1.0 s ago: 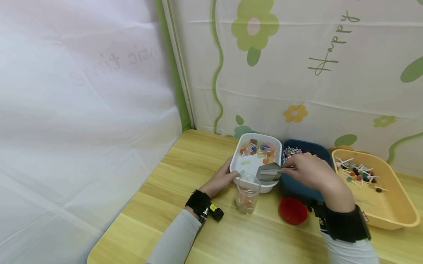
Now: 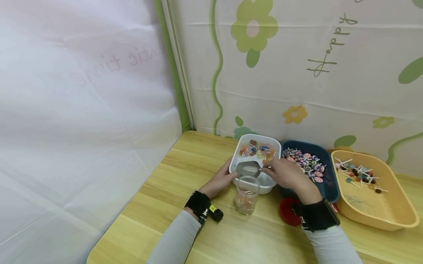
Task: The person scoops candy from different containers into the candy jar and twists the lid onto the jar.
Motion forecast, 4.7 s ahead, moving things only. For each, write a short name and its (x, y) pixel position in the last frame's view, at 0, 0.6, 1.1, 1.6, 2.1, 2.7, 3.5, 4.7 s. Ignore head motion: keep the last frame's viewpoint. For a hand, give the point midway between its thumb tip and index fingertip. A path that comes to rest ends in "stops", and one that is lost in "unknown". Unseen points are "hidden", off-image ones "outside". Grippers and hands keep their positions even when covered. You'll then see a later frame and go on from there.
metal scoop: (251, 169) (251, 165) (251, 165) (261, 166) (265, 171) (252, 161) (265, 164) (266, 157)
right hand: (263, 171) (267, 167) (268, 169) (276, 168) (276, 171) (265, 164) (278, 166) (278, 163)

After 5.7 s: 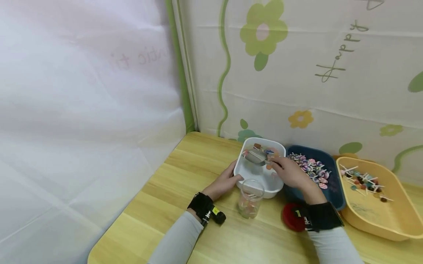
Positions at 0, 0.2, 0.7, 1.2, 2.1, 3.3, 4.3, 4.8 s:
metal scoop: (257, 157) (260, 155) (276, 146) (287, 154) (293, 177) (267, 158) (261, 158) (257, 156)
right hand: (271, 163) (276, 162) (297, 156) (317, 163) (319, 178) (277, 168) (272, 165) (272, 164)

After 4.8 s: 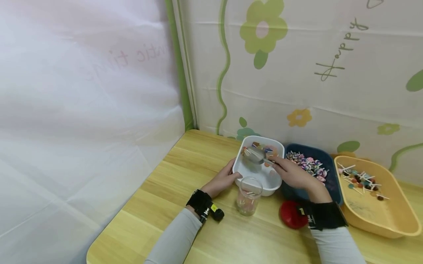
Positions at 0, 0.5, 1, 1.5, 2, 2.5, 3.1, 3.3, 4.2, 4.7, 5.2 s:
metal scoop: (256, 155) (265, 151) (287, 133) (292, 162) (285, 183) (287, 173) (268, 174) (262, 169) (256, 157) (256, 156) (260, 149)
right hand: (271, 163) (283, 160) (312, 149) (328, 165) (318, 178) (315, 173) (280, 175) (275, 174) (267, 171) (269, 163) (278, 157)

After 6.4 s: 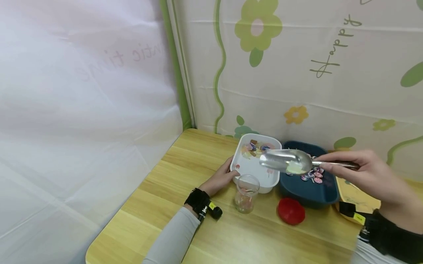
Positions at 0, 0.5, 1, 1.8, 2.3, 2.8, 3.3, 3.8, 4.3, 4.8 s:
metal scoop: (291, 161) (281, 180) (282, 178) (278, 164) (267, 163) (264, 154) (255, 155) (254, 155) (255, 151) (267, 131)
pale green lollipop: (294, 169) (267, 185) hidden hidden hidden hidden hidden hidden hidden hidden
orange lollipop: hidden hidden hidden hidden hidden hidden hidden (244, 154) (245, 149) (266, 134)
right hand: (325, 165) (310, 177) (312, 176) (290, 165) (277, 167) (273, 162) (266, 163) (267, 161) (272, 159) (291, 146)

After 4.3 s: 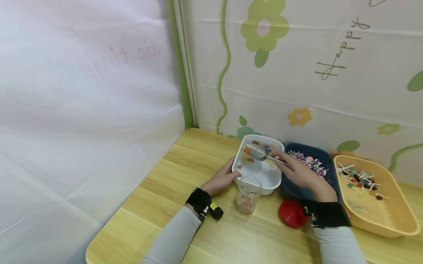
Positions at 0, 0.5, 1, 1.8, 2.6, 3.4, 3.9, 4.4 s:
metal scoop: (258, 153) (270, 132) (285, 148) (282, 181) (286, 176) (269, 168) (260, 159) (256, 155)
orange lollipop: (248, 150) (270, 136) (293, 157) (286, 185) hidden hidden hidden hidden
right hand: (275, 161) (294, 148) (323, 160) (317, 181) (319, 177) (280, 168) (274, 167) (271, 166)

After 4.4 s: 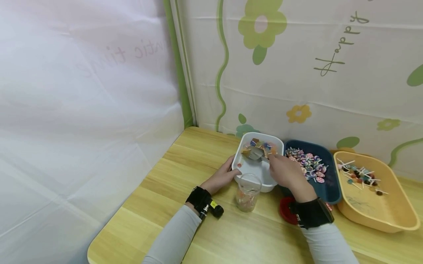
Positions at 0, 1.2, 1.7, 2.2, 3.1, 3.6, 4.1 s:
metal scoop: (256, 153) (256, 156) (256, 156) (268, 146) (284, 170) (287, 177) (290, 176)
yellow lollipop: hidden (243, 155) (243, 155) (273, 152) (284, 174) (277, 179) hidden
right hand: (270, 164) (275, 164) (280, 165) (290, 161) (312, 173) (313, 179) (318, 179)

